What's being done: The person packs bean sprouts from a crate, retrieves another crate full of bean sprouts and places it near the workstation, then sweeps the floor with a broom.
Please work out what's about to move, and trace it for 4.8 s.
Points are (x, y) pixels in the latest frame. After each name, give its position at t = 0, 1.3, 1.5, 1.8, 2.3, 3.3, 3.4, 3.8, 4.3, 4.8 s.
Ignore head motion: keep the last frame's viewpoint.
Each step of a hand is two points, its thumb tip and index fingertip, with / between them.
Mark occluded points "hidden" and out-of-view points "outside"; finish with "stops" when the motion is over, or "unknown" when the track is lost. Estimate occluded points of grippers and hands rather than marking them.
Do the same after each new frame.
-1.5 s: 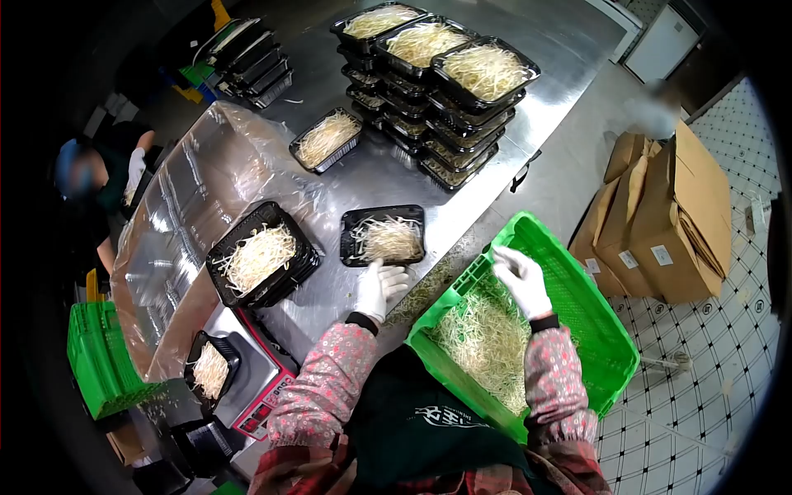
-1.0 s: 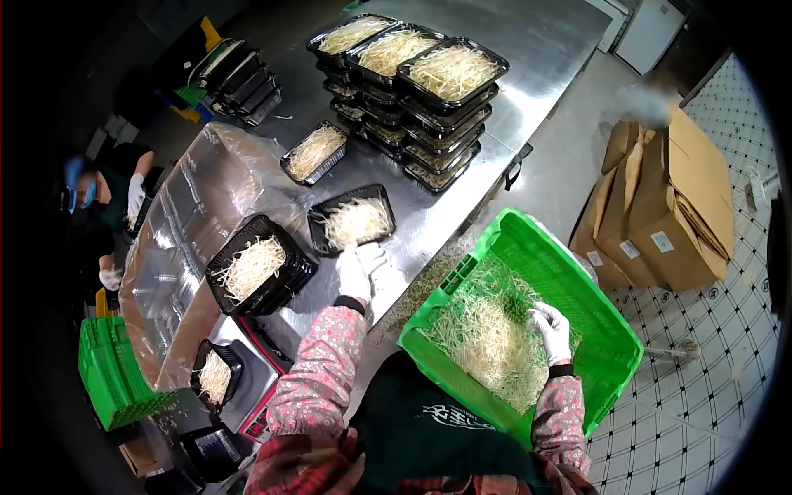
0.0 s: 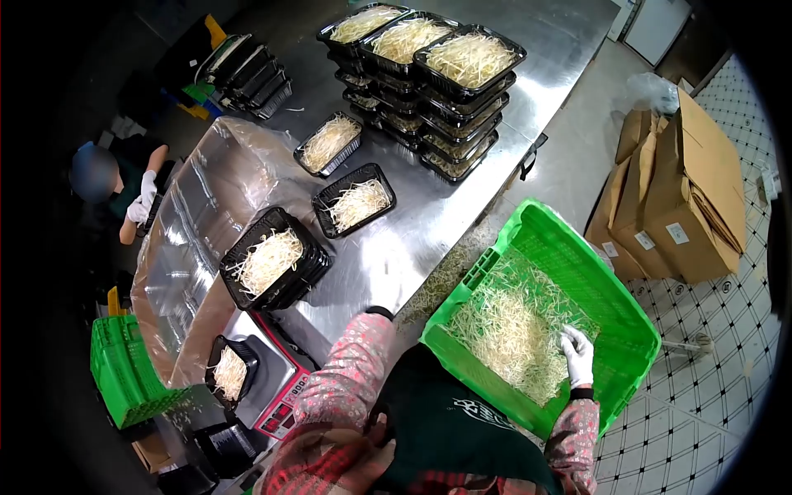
green plastic crate: (542, 322) (590, 345) (558, 360) (589, 361) (588, 373) (584, 369) (587, 375) (598, 364) (580, 352) (557, 336)
pile of bean sprouts: (514, 332) (584, 341) (562, 367) (583, 351) (580, 360) (576, 364) (591, 377) (586, 348) (570, 322) (545, 323)
left hand: (396, 253)/(392, 239) (554, 289)/(548, 281) (533, 295)/(526, 293) (563, 306)/(554, 297) (567, 313)/(556, 315) (555, 312)/(547, 306) (541, 314)/(534, 310) (564, 307)/(558, 307) (546, 289)/(543, 283) (501, 264)/(496, 261)
right hand: (562, 340)/(565, 328) (663, 410)/(672, 409) (631, 418)/(641, 417) (651, 424)/(658, 423) (648, 432)/(653, 431) (652, 423)/(649, 423) (663, 425)/(660, 424) (670, 418)/(668, 416) (641, 413)/(640, 409) (630, 390)/(626, 386)

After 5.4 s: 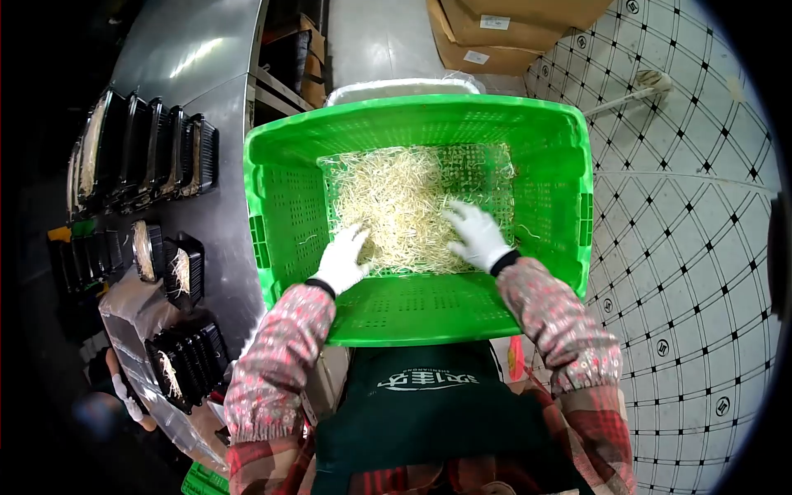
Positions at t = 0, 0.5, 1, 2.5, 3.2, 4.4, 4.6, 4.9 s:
pile of bean sprouts: (398, 210) (394, 203) (390, 194) (389, 205) (391, 207) (394, 210) (399, 210) (403, 212)
left hand: (371, 266)/(367, 230) (379, 252)/(385, 241) (376, 235)/(379, 208) (382, 231)/(375, 204) (376, 201)/(355, 183) (414, 257)/(389, 243) (385, 264)/(379, 217) (392, 247)/(395, 225)
right hand: (453, 245)/(445, 211) (438, 254)/(422, 244) (401, 224)/(390, 210) (403, 229)/(389, 206) (396, 182)/(401, 163) (417, 246)/(404, 211) (424, 250)/(432, 199) (426, 246)/(422, 214)

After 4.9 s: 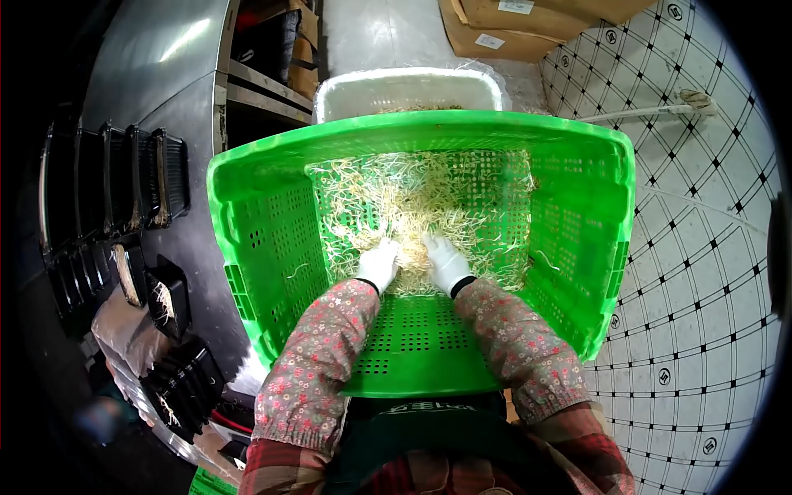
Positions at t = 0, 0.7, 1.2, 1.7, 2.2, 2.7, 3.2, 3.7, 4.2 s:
black plastic tray: hidden hidden hidden hidden outside outside (228, 493) (213, 425) (206, 344)
pile of bean sprouts: (406, 235) (401, 241) (390, 256) (367, 303) stops
handful of bean sprouts: hidden hidden hidden (428, 237) (445, 222) (418, 215) (301, 289) (210, 454) (208, 343)
left hand: (393, 269)/(397, 244) (381, 284)/(378, 261) (320, 348)/(312, 331) (286, 434)/(275, 426) outside outside outside (249, 439)/(240, 439) (233, 370)/(229, 369)
right hand: (432, 269)/(427, 233) (420, 276)/(439, 216) (424, 270)/(434, 215) (435, 263)/(438, 240) (447, 239)/(448, 219) (420, 243)/(422, 217) (298, 327)/(282, 289) (227, 454)/(187, 450) (347, 283)/(337, 253)

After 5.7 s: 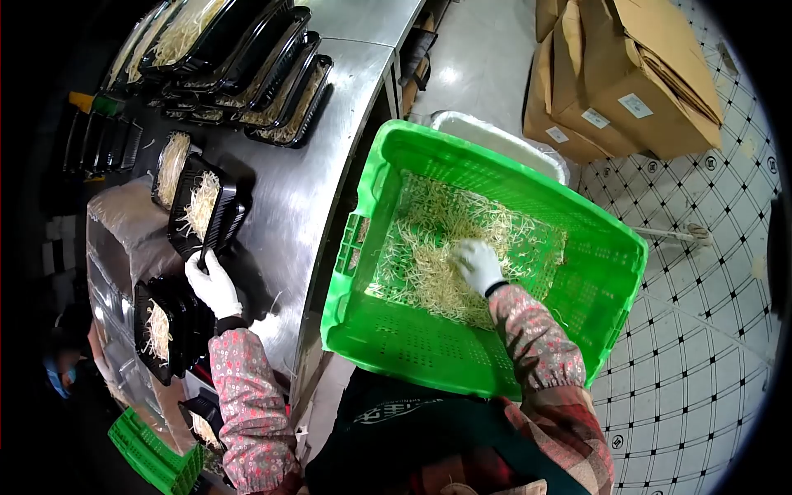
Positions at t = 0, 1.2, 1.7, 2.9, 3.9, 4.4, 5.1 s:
black plastic tray: hidden hidden hidden outside (272, 292) stops
pile of bean sprouts: (445, 262) (450, 260) (462, 276) (452, 274) (452, 274) (475, 275) (468, 271)
handful of bean sprouts: (200, 205) (199, 223) stops
left hand: (206, 251)/(201, 253) (240, 308)/(212, 293) (259, 389)/(252, 376) outside (284, 350)/(258, 333) (453, 304)/(478, 263) (465, 278)/(473, 252)
right hand: (461, 264)/(455, 252) (430, 289)/(426, 259) (493, 261)/(492, 252) (477, 246)/(473, 233) (493, 281)/(496, 260) (489, 323)/(481, 293) (468, 286)/(479, 247)

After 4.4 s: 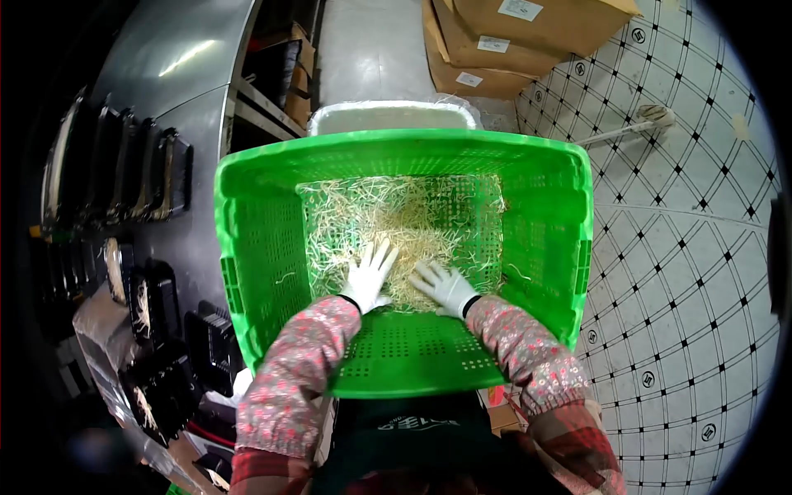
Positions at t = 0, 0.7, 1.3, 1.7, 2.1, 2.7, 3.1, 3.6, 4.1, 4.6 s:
pile of bean sprouts: (403, 260) (398, 258) (402, 259) (385, 257) (378, 259) (379, 254) (372, 255) (375, 259) (373, 257) (383, 263)
left hand: (387, 299)/(394, 249) (394, 267)/(391, 237) (377, 279)/(378, 257) (345, 266)/(339, 240) (336, 269)/(327, 244) (365, 268)/(368, 254) (346, 217)/(343, 194) (357, 243)/(357, 221) (363, 264)/(357, 240) (365, 292)/(364, 268)
right hand: (438, 305)/(414, 278) (401, 274)/(398, 230) (417, 271)/(408, 247) (419, 251)/(406, 221) (413, 251)/(399, 224) (389, 258)/(381, 248) (367, 207)/(369, 183) (370, 237)/(368, 210) (374, 257)/(368, 230) (375, 287)/(364, 266)

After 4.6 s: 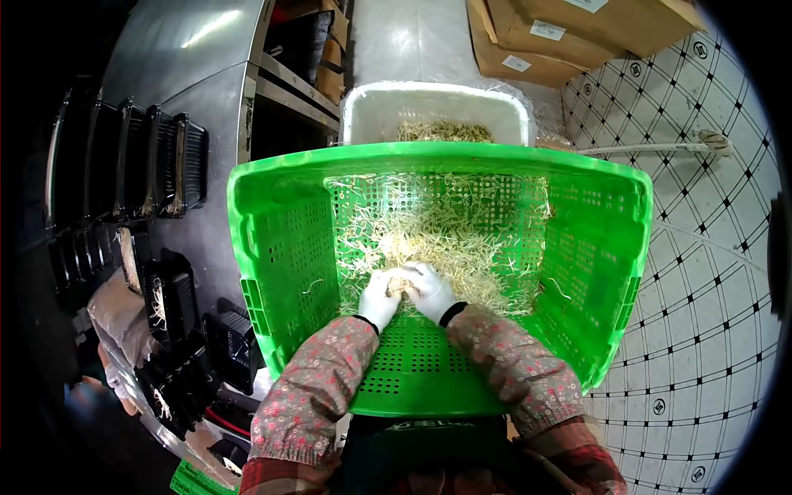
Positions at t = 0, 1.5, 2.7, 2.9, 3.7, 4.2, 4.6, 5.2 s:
pile of bean sprouts: (418, 264) (415, 264) (427, 268) (431, 267) (438, 266) (415, 276) stops
handful of bean sprouts: hidden hidden hidden hidden hidden (434, 244) (371, 244) (228, 359)
left hand: (397, 294)/(397, 269) (404, 293)/(396, 272) (401, 284)/(401, 276) (409, 288)/(410, 256) (411, 276)/(414, 246) (314, 348)/(305, 330) (247, 414)/(237, 401) (250, 411)/(245, 402)
right hand: (408, 290)/(398, 268) (407, 280)/(403, 254) (460, 254)/(455, 232) (450, 266)/(451, 228) (460, 257)/(477, 220) (438, 257)/(445, 234) (357, 292)/(353, 262) (231, 372)/(206, 353)

